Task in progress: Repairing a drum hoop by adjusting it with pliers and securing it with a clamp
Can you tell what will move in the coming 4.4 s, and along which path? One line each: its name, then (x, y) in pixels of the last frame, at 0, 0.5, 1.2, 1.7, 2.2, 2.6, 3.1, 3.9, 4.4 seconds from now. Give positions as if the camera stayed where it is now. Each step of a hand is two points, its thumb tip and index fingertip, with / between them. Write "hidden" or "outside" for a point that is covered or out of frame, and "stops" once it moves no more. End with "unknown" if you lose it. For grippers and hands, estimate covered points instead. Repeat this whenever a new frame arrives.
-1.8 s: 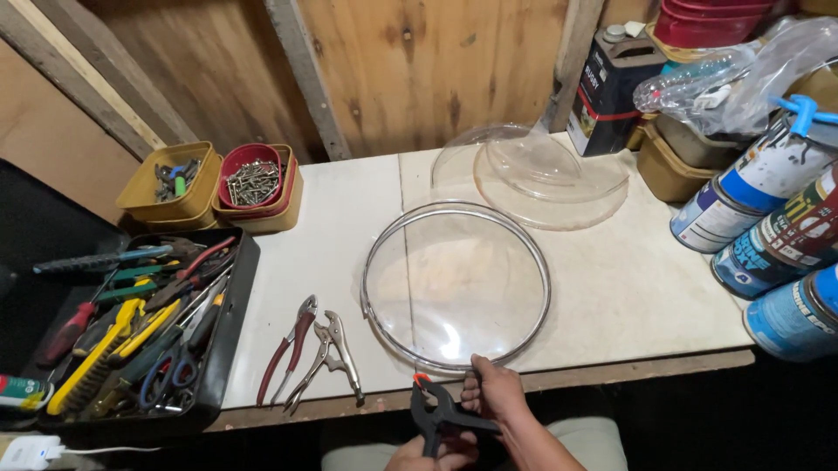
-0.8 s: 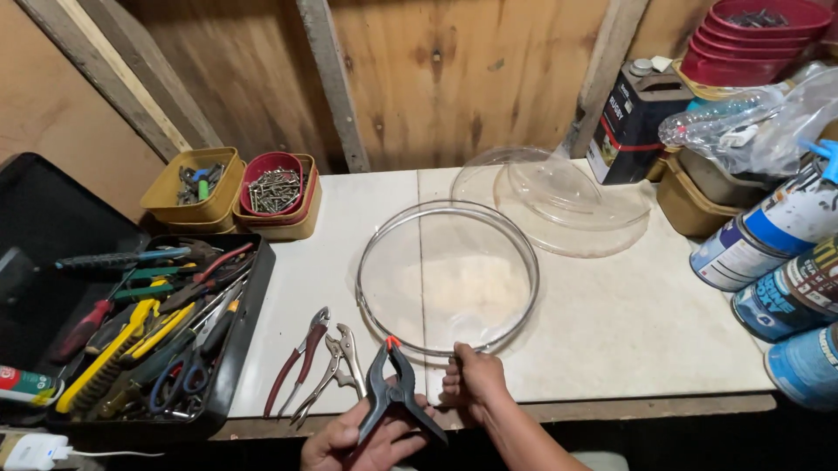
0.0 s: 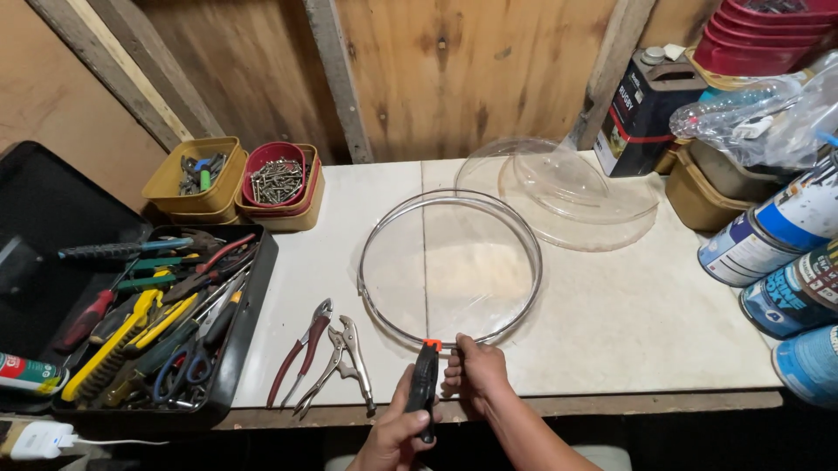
black spring clamp with orange tips: (424, 383) (428, 391) (430, 386) (427, 386) (430, 388) (431, 387) (441, 384) stops
left hand: (424, 413)/(417, 364) (442, 440)/(444, 402) (445, 428)/(446, 397) (438, 425)/(444, 397) (445, 431)/(444, 402) (445, 430)/(448, 402) (454, 423)/(461, 383) (459, 418)/(465, 388) (459, 413)/(463, 388)

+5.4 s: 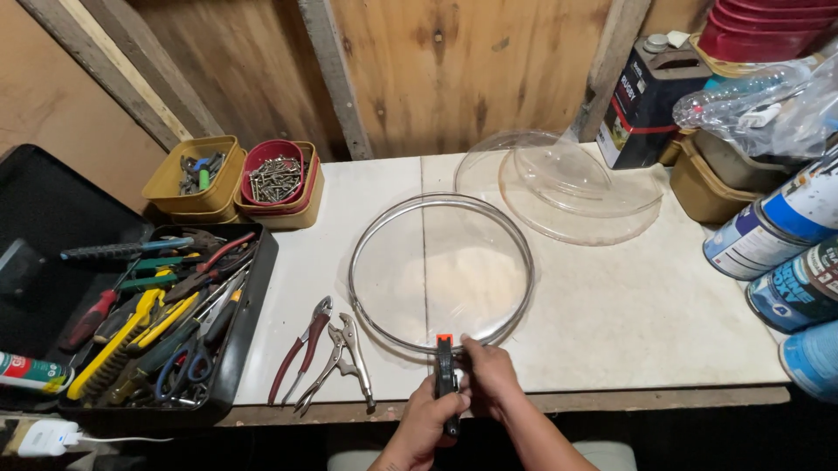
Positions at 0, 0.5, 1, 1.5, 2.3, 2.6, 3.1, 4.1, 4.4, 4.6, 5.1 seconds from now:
black spring clamp with orange tips: (445, 374) (444, 379) (451, 381) (453, 380) (454, 379) (456, 378) (458, 379) (458, 379) (458, 384) (454, 390) (447, 383)
left hand: (466, 400)/(467, 383) (460, 412)/(456, 413) (468, 410)/(464, 410) (475, 405)/(474, 405) (472, 406)/(469, 413) (480, 404)/(475, 406) (489, 400)/(478, 397) (481, 402)/(464, 402) (480, 421)/(466, 407) (481, 426)/(470, 405) (470, 417)/(469, 415)
right hand: (463, 335)/(462, 360) (467, 341)/(472, 367) (462, 344)/(470, 366) (463, 341)/(463, 366) (461, 345)/(467, 366) (461, 345)/(473, 369) (465, 340)/(468, 366) (493, 328)/(498, 347) (498, 334)/(497, 346) (482, 344)/(482, 364) (457, 348)/(466, 375)

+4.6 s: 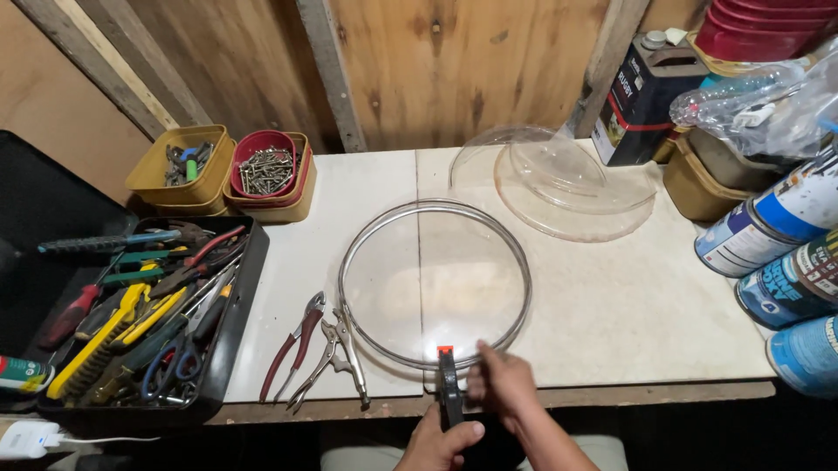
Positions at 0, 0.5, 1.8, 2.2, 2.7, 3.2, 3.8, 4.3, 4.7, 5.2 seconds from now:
left hand: (477, 424)/(464, 402) (465, 415)/(464, 412) (464, 419)/(472, 379) (463, 415)/(464, 401) (460, 414)/(459, 399) (459, 414)/(460, 390) (468, 415)/(467, 413) (472, 411)/(473, 398) (475, 410)/(474, 393) (474, 422)/(469, 412)
right hand: (477, 341)/(477, 361) (451, 345)/(460, 371) (464, 353)/(461, 366) (466, 353)/(463, 367) (461, 354)/(462, 368) (461, 354)/(462, 366) (465, 352)/(465, 364) stops

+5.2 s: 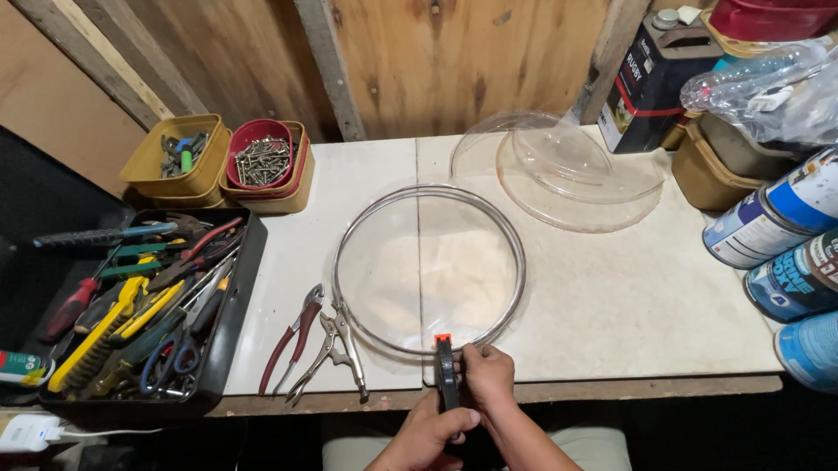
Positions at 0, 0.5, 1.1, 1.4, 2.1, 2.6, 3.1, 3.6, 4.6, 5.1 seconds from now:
metal drum hoop with clear plastic head: (429, 270) (426, 272) (426, 274) (430, 266) (454, 240) (450, 255) (443, 257) (436, 264) (434, 280) (443, 272)
black spring clamp with orange tips: (446, 375) (450, 377) (450, 378) (469, 361) (534, 308) (529, 327) (512, 338) (466, 356) (448, 381) (452, 378)
left hand: (472, 417)/(468, 406) (479, 413)/(476, 401) (387, 382)/(369, 374) (358, 374)/(343, 355) (392, 298)/(400, 310) (404, 309)/(407, 314) (404, 322)/(404, 323) (492, 389)/(488, 367) (466, 427)/(467, 419) (475, 420)/(469, 420)
right hand: (467, 350)/(463, 360) (474, 357)/(470, 367) (478, 344)/(476, 347) (483, 328)/(483, 330) (535, 282)/(536, 279) (527, 293)/(536, 318) (513, 303)/(516, 321) (487, 327)/(482, 337) (473, 366)/(473, 367) (475, 356)/(480, 353)

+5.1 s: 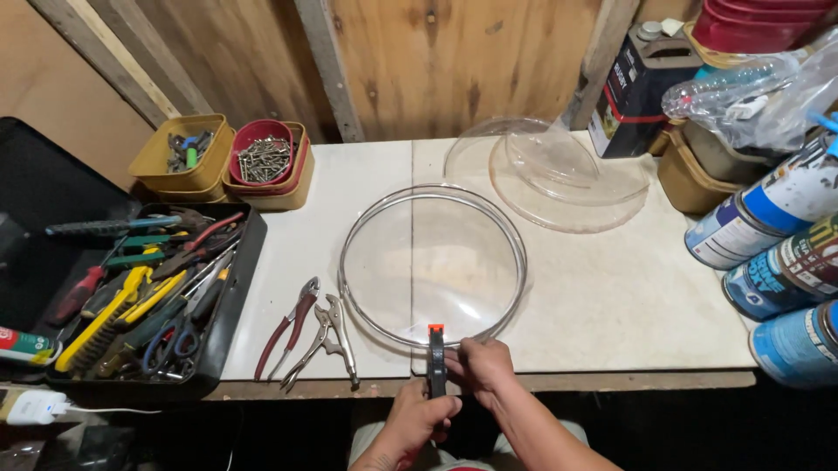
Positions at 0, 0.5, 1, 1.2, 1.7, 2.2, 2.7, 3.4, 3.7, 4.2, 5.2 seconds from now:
black spring clamp with orange tips: (436, 364) (434, 363) (433, 367) (434, 367) (435, 365) (441, 364) (442, 370) (444, 372) (446, 371) (448, 373) (542, 338)
left hand: (456, 403)/(451, 403) (452, 400)/(446, 399) (447, 399)/(451, 393) (449, 398)/(446, 395) (451, 400)/(448, 396) (457, 399)/(455, 403) (461, 401)/(458, 403) (461, 397)/(462, 394) (465, 394)/(466, 390) (407, 377)/(413, 385) (473, 362)/(465, 355)
right hand: (460, 346)/(466, 343) (454, 335)/(464, 342) (452, 338)/(456, 350) (455, 338)/(461, 352) (456, 338)/(461, 350) (457, 337)/(467, 349) (460, 337)/(468, 351) (462, 336)/(470, 350) (466, 331)/(464, 341) (486, 341)/(485, 357) (513, 341)/(501, 338)

